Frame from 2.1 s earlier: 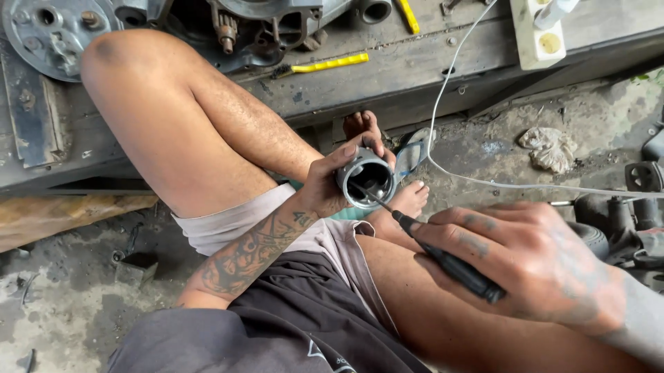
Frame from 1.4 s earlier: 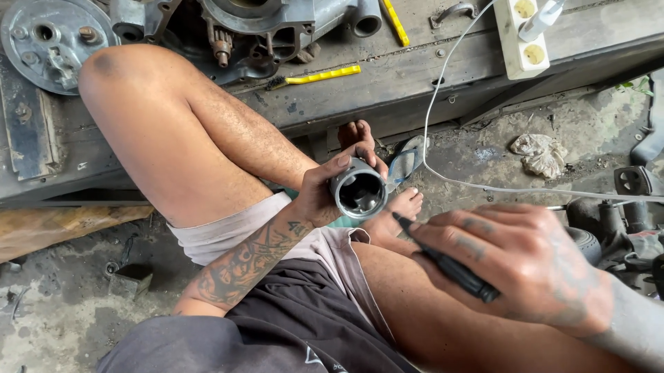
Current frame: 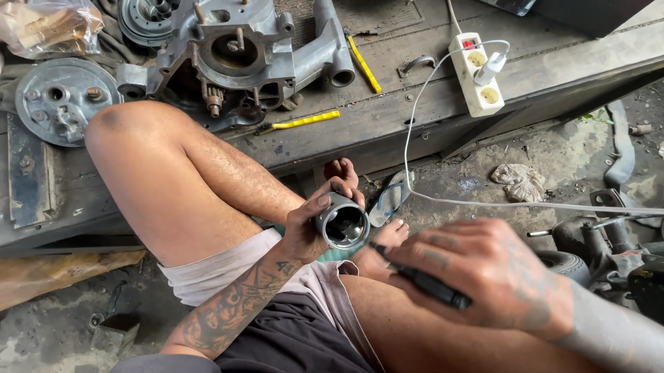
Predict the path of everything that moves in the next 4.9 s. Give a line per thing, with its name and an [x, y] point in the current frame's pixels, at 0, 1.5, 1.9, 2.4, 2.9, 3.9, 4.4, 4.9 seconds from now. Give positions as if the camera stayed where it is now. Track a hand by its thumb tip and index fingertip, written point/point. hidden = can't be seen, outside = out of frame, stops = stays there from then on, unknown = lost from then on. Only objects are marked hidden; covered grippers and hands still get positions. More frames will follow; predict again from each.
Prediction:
black-handled file: [413, 273] [406, 268] [410, 251] [407, 251] [399, 279] [425, 249] [403, 275] [406, 268]
left hand: [326, 200]/[345, 197] [321, 201]/[339, 196] [322, 202]/[339, 195] [323, 204]/[341, 197] [325, 207]/[340, 199] [333, 212]/[350, 204] [329, 208]/[347, 202] [326, 206]/[344, 199]
right hand: [404, 275]/[396, 255] [405, 277]/[389, 250] [400, 264]/[395, 243] [391, 265]/[382, 238] [394, 288]/[382, 258] [409, 267]/[401, 237] [399, 286]/[387, 253] [399, 276]/[393, 247]

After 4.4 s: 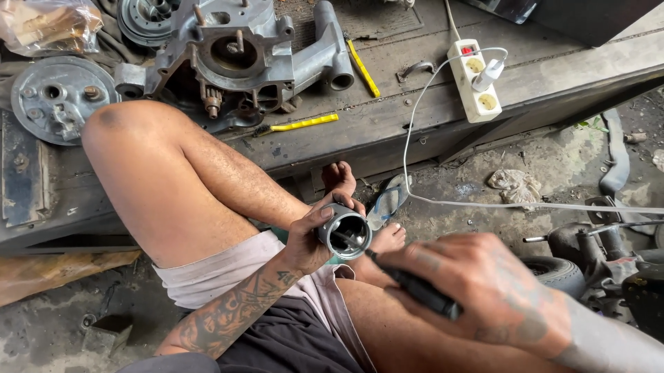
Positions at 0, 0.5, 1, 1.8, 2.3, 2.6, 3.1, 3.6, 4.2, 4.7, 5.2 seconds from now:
black-handled file: [404, 278] [407, 271] [421, 254] [397, 278] [417, 264] [426, 255] [401, 294] [414, 270] [408, 274] [395, 292] [411, 262]
right hand: [399, 289]/[388, 256] [400, 279]/[394, 250] [413, 274]/[403, 241] [399, 291]/[389, 261] [410, 281]/[401, 256] [410, 272]/[407, 246] [403, 302]/[389, 280] [409, 288]/[392, 263] [409, 292]/[375, 264] [412, 303]/[373, 276] [401, 279]/[387, 254]

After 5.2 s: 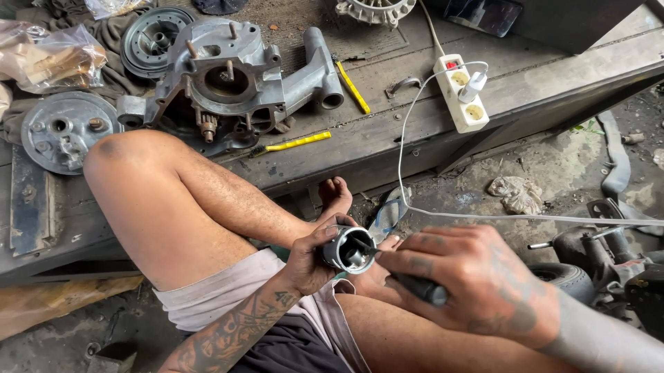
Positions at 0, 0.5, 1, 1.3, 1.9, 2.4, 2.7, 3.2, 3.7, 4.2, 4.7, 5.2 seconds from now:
silver metal piston: [351, 249] [347, 249] [348, 248] [347, 248] [352, 254] [350, 251] [349, 244] [348, 240] [349, 241] [342, 239] [335, 248] [337, 247]
black-handled file: [400, 273] [382, 293] [393, 283] [389, 294] [403, 275] [396, 283] [398, 280] [398, 279] [407, 255] [391, 279] [408, 269] [401, 283]
left hand: [334, 230]/[350, 224] [331, 229]/[346, 223] [333, 229]/[348, 222] [332, 228]/[348, 222] [337, 236]/[354, 229] [335, 232]/[352, 225] [330, 228]/[342, 215] [330, 229]/[346, 215] [329, 228]/[343, 216] [320, 231]/[341, 215] [303, 243]/[338, 215] [305, 237]/[340, 212]
right hand: [392, 289]/[377, 266] [392, 312]/[359, 284] [391, 295]/[377, 266] [394, 305]/[371, 276] [397, 286]/[382, 261] [392, 297]/[371, 270] [395, 290]/[379, 274] [397, 290]/[379, 261] [396, 281]/[383, 261] [388, 296]/[373, 275] [414, 296]/[387, 264] [408, 306]/[384, 274]

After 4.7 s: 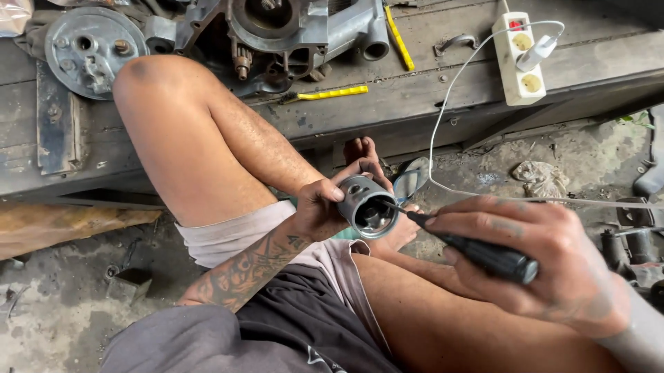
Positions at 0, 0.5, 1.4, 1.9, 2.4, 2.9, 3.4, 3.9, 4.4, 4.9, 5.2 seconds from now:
silver metal piston: [367, 206] [369, 205] [363, 205] [362, 202] [363, 203] [366, 201] [363, 202] [364, 200] [369, 197] [364, 175] [365, 173]
black-handled file: [454, 239] [444, 252] [441, 249] [429, 259] [445, 260] [457, 252] [471, 236] [472, 223] [475, 218] [558, 217] [591, 211]
left hand: [334, 195]/[375, 172] [337, 190]/[377, 168] [330, 194]/[371, 168] [332, 186]/[371, 161] [333, 185]/[379, 161] [337, 187]/[382, 158] [327, 191]/[375, 154] [332, 188]/[375, 151] [338, 183]/[377, 151] [323, 188]/[351, 137] [357, 210]/[342, 148]
right hand: [456, 269]/[432, 231] [447, 277]/[427, 241] [436, 264]/[425, 235] [439, 282]/[414, 247] [457, 287]/[430, 251] [463, 280]/[444, 245] [466, 244]/[470, 219] [462, 217]/[469, 214] [465, 209]/[468, 206] [617, 257]/[606, 205] [655, 266]/[658, 206]

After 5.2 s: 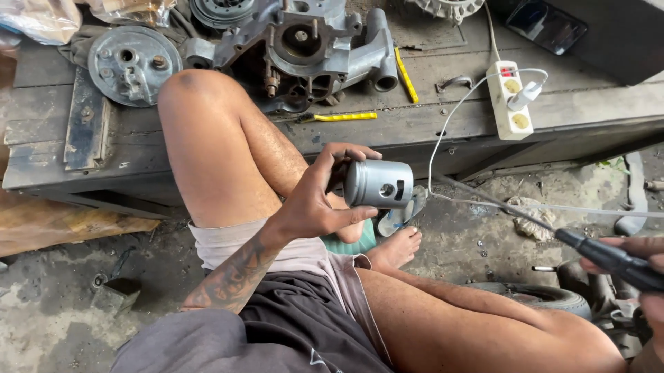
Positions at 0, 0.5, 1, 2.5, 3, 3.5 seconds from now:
silver metal piston: [379, 184] [380, 147] [399, 132] [405, 200] stops
black-handled file: [576, 240] [576, 234] [560, 246] [498, 277] [487, 274] [500, 278]
left hand: [368, 218]/[361, 161] [381, 164]/[398, 120] [395, 143]/[411, 112] [372, 180]/[414, 158] [381, 185]/[418, 169] [380, 183]/[416, 166]
right hand: [634, 293]/[633, 238] [634, 251]/[616, 225] [609, 289]/[621, 246] [527, 325]/[528, 302] [507, 306]/[501, 291] [508, 312]/[502, 288]

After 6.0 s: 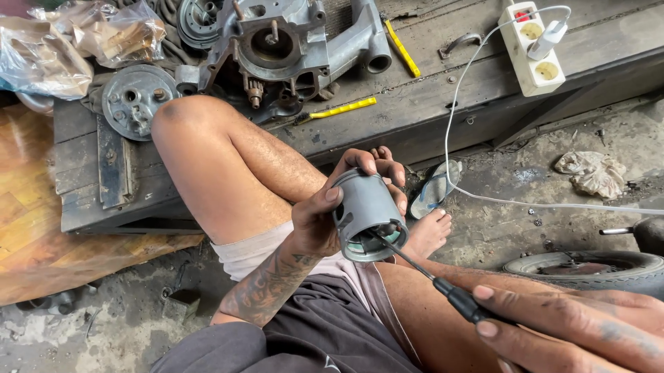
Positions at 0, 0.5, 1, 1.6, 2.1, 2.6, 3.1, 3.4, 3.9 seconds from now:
silver metal piston: [369, 216] [363, 217] [366, 219] [377, 195] [383, 198] [386, 201] [392, 200] [395, 196] [399, 203]
black-handled file: hidden hidden [452, 306] [426, 264] [440, 259] [446, 261] [476, 264] [478, 261] [471, 279]
left hand: [339, 196]/[371, 172] [335, 208]/[359, 183] [337, 210]/[362, 186] [356, 180]/[373, 159] [361, 174]/[382, 162] [361, 180]/[388, 163] [369, 180]/[393, 161] [365, 184]/[394, 156] [371, 189]/[396, 171]

